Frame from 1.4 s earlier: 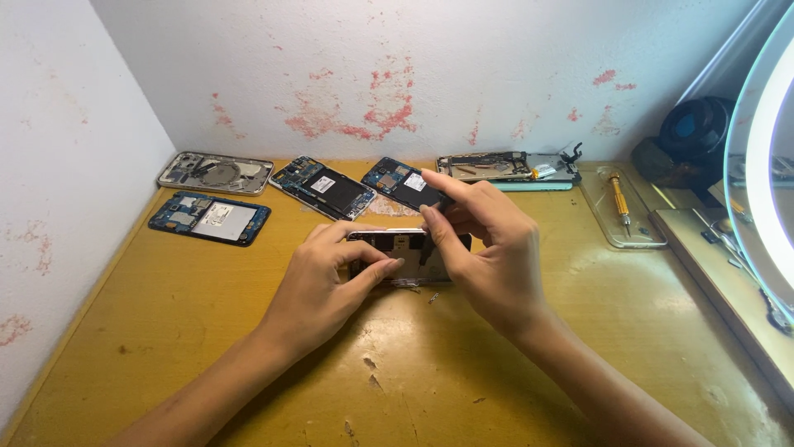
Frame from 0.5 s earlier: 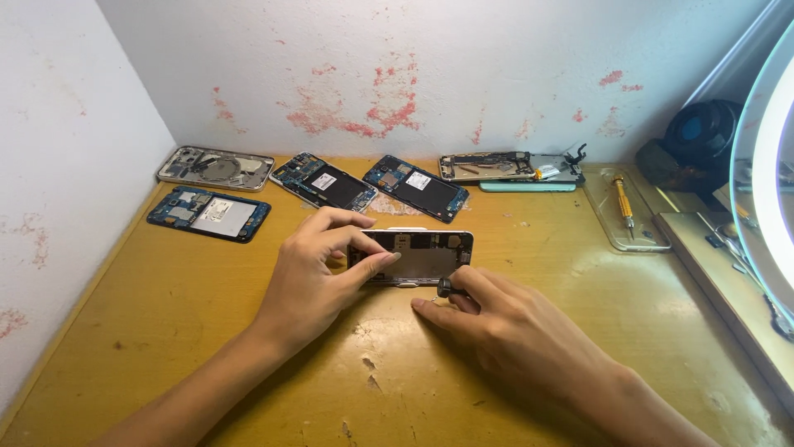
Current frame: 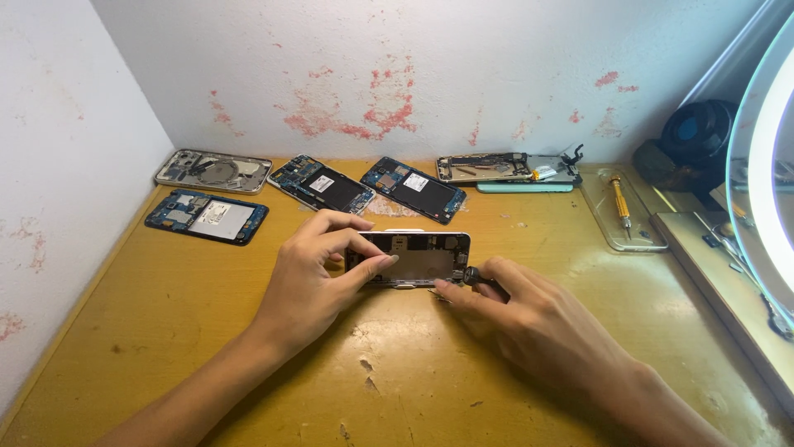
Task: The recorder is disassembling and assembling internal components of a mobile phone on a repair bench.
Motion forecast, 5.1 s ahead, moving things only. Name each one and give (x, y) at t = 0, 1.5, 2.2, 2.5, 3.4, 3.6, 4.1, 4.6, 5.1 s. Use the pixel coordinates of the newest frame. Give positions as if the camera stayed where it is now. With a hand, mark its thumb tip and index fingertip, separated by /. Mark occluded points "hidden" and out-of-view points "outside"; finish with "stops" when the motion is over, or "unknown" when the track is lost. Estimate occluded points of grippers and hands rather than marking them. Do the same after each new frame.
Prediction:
black precision screwdriver: (481, 279) (574, 247) (625, 197) (649, 186) (662, 188) (658, 196) (570, 201) (411, 237) (414, 239)
tiny metal bracket: (437, 294) (520, 256) (574, 209) hidden hidden hidden hidden (557, 216) (557, 216)
left hand: (386, 261)/(377, 256) (440, 322)/(438, 311) (572, 282)/(559, 281) (580, 218)/(568, 215) (587, 212)/(578, 215) (594, 208)/(583, 210) (437, 291)/(412, 299) (353, 255)/(350, 241) (356, 263)/(357, 243)
right hand: (474, 320)/(446, 291) (573, 274)/(519, 256) (615, 220)/(578, 207) (642, 210)/(603, 191) (653, 182)/(640, 148) (666, 178)/(665, 136) (588, 169)/(611, 122) (411, 216)/(407, 178) (417, 213)/(414, 175)

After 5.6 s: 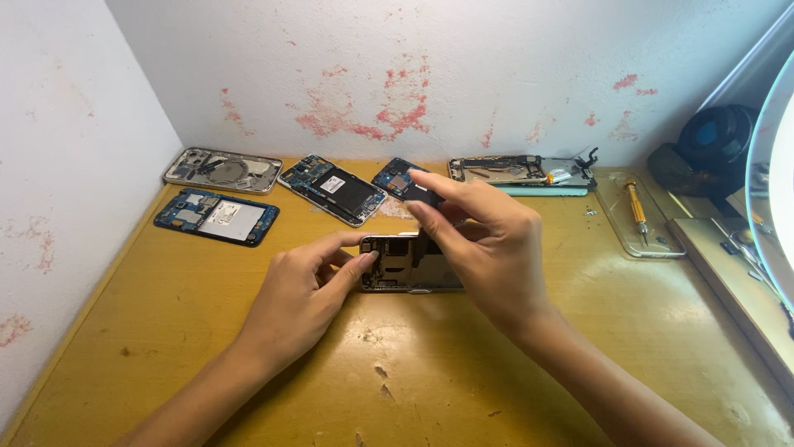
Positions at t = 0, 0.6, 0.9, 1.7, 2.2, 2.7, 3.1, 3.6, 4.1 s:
black precision screwdriver: (423, 233) (417, 233) (417, 235) (427, 230) (428, 231) (420, 230) (407, 240) stops
left hand: (368, 260)/(371, 240) (367, 260)/(369, 239) (367, 261)/(350, 249) (377, 276)/(374, 271) (375, 275)/(374, 270) (379, 277)/(375, 274) (368, 266)/(365, 266) stops
right hand: (422, 206)/(417, 170) (415, 216)/(407, 167) (403, 214)/(407, 167) (423, 206)/(425, 164) (424, 208)/(425, 166) (429, 203)/(436, 161) (414, 217)/(418, 174) stops

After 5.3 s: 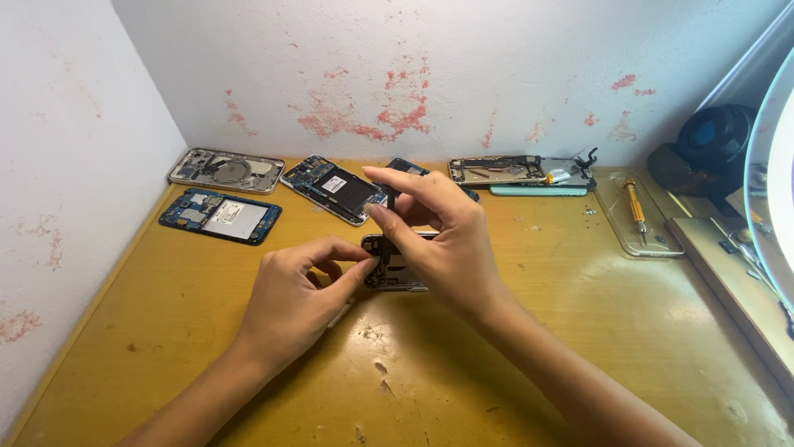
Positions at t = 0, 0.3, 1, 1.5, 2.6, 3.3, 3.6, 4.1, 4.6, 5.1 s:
black precision screwdriver: (387, 232) (392, 234) (398, 237) (398, 238) (401, 237) stops
left hand: (369, 267)/(368, 256) (370, 269)/(370, 260) (373, 277)/(370, 273) stops
right hand: (375, 215)/(373, 170) (380, 217)/(378, 167) (392, 214)/(396, 168) (396, 211)/(399, 168) (396, 212)/(399, 169) (400, 210)/(403, 168) stops

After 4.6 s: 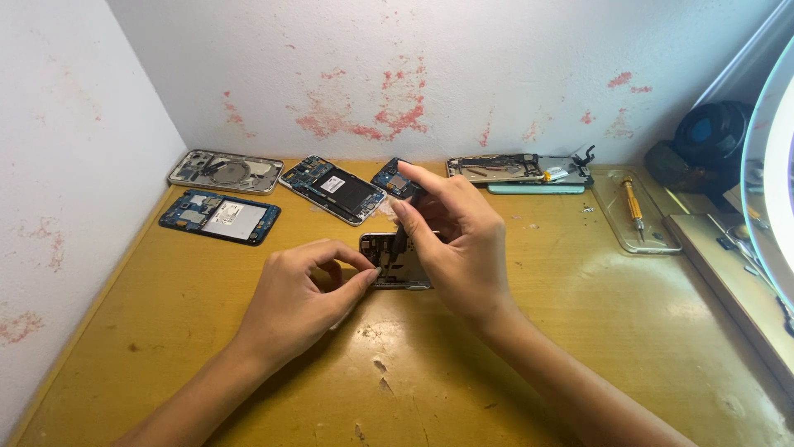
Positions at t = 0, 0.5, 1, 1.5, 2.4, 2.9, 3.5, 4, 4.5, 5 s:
opened phone chassis with silver interior: (418, 262) (419, 261) (419, 260) (419, 260) (420, 261) (412, 260) (350, 244) (366, 251) (415, 272) (425, 274)
black precision screwdriver: (401, 232) (402, 232) (404, 229) (410, 223) (412, 220) (476, 184) (460, 224) (513, 224) outside (618, 251)
white plastic phone stand: hidden hidden hidden hidden hidden hidden (416, 265) (470, 254) (697, 292) (734, 286)
left hand: (370, 276)/(369, 270) (371, 275)/(368, 268) (370, 274)/(367, 268) (375, 287)/(371, 279) (376, 278)/(371, 275) (371, 266)/(372, 265) (306, 225)/(316, 229) (323, 234)/(333, 236) (381, 267)/(378, 272) (399, 270)/(384, 271)
right hand: (399, 209)/(402, 167) (401, 206)/(403, 166) (402, 205)/(407, 163) (416, 194)/(423, 156) (416, 190)/(424, 152) (491, 174)/(460, 165) (415, 257)/(412, 231) (480, 273)/(489, 257) (694, 323)/(737, 306) (605, 197)/(579, 190)

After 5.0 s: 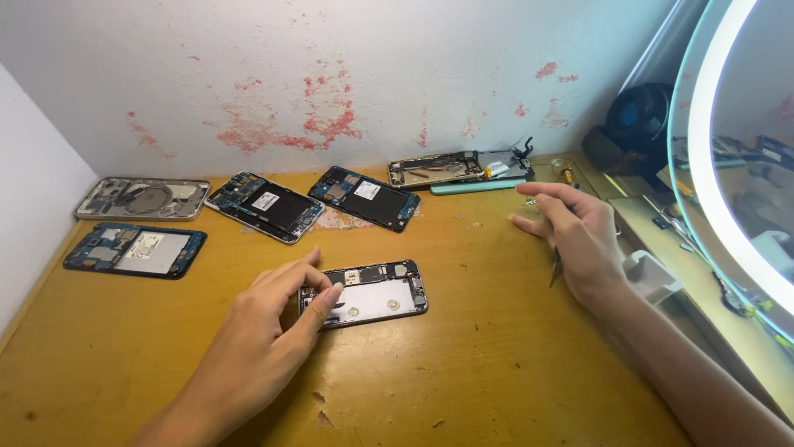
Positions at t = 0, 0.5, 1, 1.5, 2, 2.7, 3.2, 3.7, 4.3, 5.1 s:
black precision screwdriver: (560, 246) (564, 236) (590, 232) (585, 220) (574, 213) (571, 228) (590, 224) (397, 232) (368, 262) (373, 262)
left hand: (334, 295)/(320, 296) (405, 274)/(397, 269) (540, 224)/(533, 216) (550, 221)/(545, 215) (526, 203)/(512, 195) (271, 267)/(269, 261) (308, 333)/(297, 275) (332, 340)/(311, 274) (339, 338)/(329, 268) (334, 334)/(328, 274)
right hand: (542, 193)/(517, 188) (563, 173)/(536, 174) (601, 172)/(575, 166) (593, 178)/(574, 165) (592, 176)/(566, 160) (576, 185)/(556, 175) (605, 180)/(588, 164) (380, 224)/(380, 152) (330, 276)/(356, 214) (333, 277)/(360, 223)

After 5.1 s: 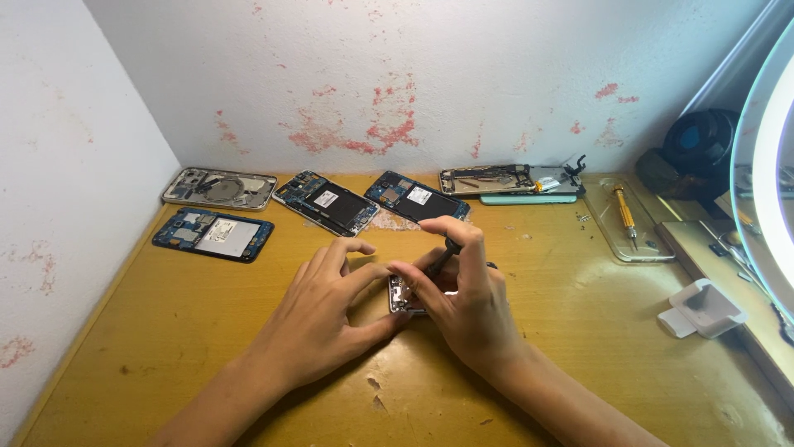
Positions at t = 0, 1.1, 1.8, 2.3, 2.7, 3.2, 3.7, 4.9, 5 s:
opened phone chassis with silver interior: (444, 292) (443, 259) (439, 270) stops
black precision screwdriver: (442, 260) (416, 254) (408, 267) (423, 250) (425, 254) (430, 249) (438, 245) (433, 246) (425, 253)
left hand: (401, 323)/(397, 268) (392, 305)/(390, 253) (390, 309)/(392, 256) (399, 305)/(393, 265) (397, 299)/(404, 254) (396, 306)/(398, 269) (397, 304)/(394, 281) (386, 284)/(376, 274) (386, 285)/(377, 278)
right hand: (403, 270)/(433, 222) (393, 283)/(386, 232) (403, 282)/(383, 225) (399, 279)/(408, 201) (407, 272)/(422, 218) (411, 271)/(430, 213) (421, 267)/(449, 198) (417, 265)/(443, 200) (414, 266)/(434, 205)

